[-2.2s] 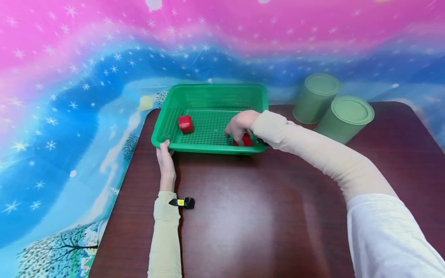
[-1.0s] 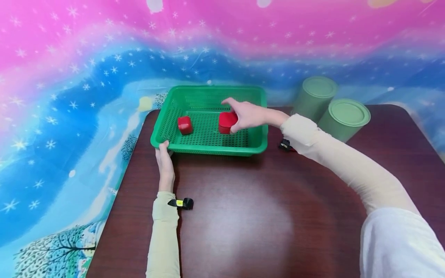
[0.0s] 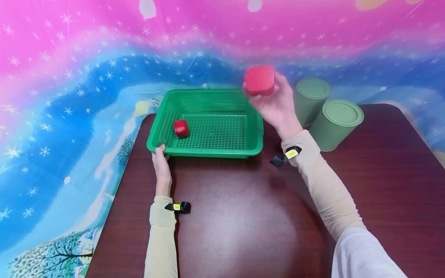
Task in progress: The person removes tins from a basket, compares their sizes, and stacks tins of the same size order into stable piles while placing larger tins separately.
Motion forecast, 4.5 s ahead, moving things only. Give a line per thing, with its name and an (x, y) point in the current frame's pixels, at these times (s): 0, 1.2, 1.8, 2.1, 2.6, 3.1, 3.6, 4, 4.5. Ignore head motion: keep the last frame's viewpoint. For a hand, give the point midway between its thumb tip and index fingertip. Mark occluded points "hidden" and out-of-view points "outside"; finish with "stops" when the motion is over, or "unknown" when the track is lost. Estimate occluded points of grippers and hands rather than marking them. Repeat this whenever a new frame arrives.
small red square tin: (259, 80) (263, 78) (267, 84) (268, 89) (267, 92) (262, 97) (269, 91) (275, 93) (274, 97)
right hand: (267, 69) (273, 75) (274, 85) (268, 90) (270, 91) (265, 96) (273, 87) (277, 84) (279, 87)

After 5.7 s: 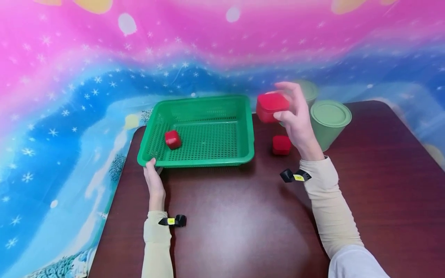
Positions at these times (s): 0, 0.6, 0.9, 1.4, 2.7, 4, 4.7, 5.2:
small red square tin: (272, 107) (281, 127) (286, 134) (284, 141) stops
right hand: (279, 98) (282, 119) (287, 126) (285, 135) (258, 120) (168, 121) (163, 133) (166, 135)

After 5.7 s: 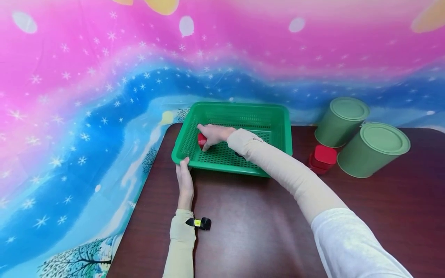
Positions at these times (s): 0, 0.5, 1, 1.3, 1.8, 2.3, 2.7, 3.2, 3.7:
small red square tin: (202, 141) (202, 140) (208, 127) (219, 121) (245, 113) (268, 111) (294, 113) (323, 124) (326, 141)
right hand: (201, 138) (200, 136) (206, 125) (218, 117) (248, 106) (274, 101) (304, 101) (332, 115) (336, 135)

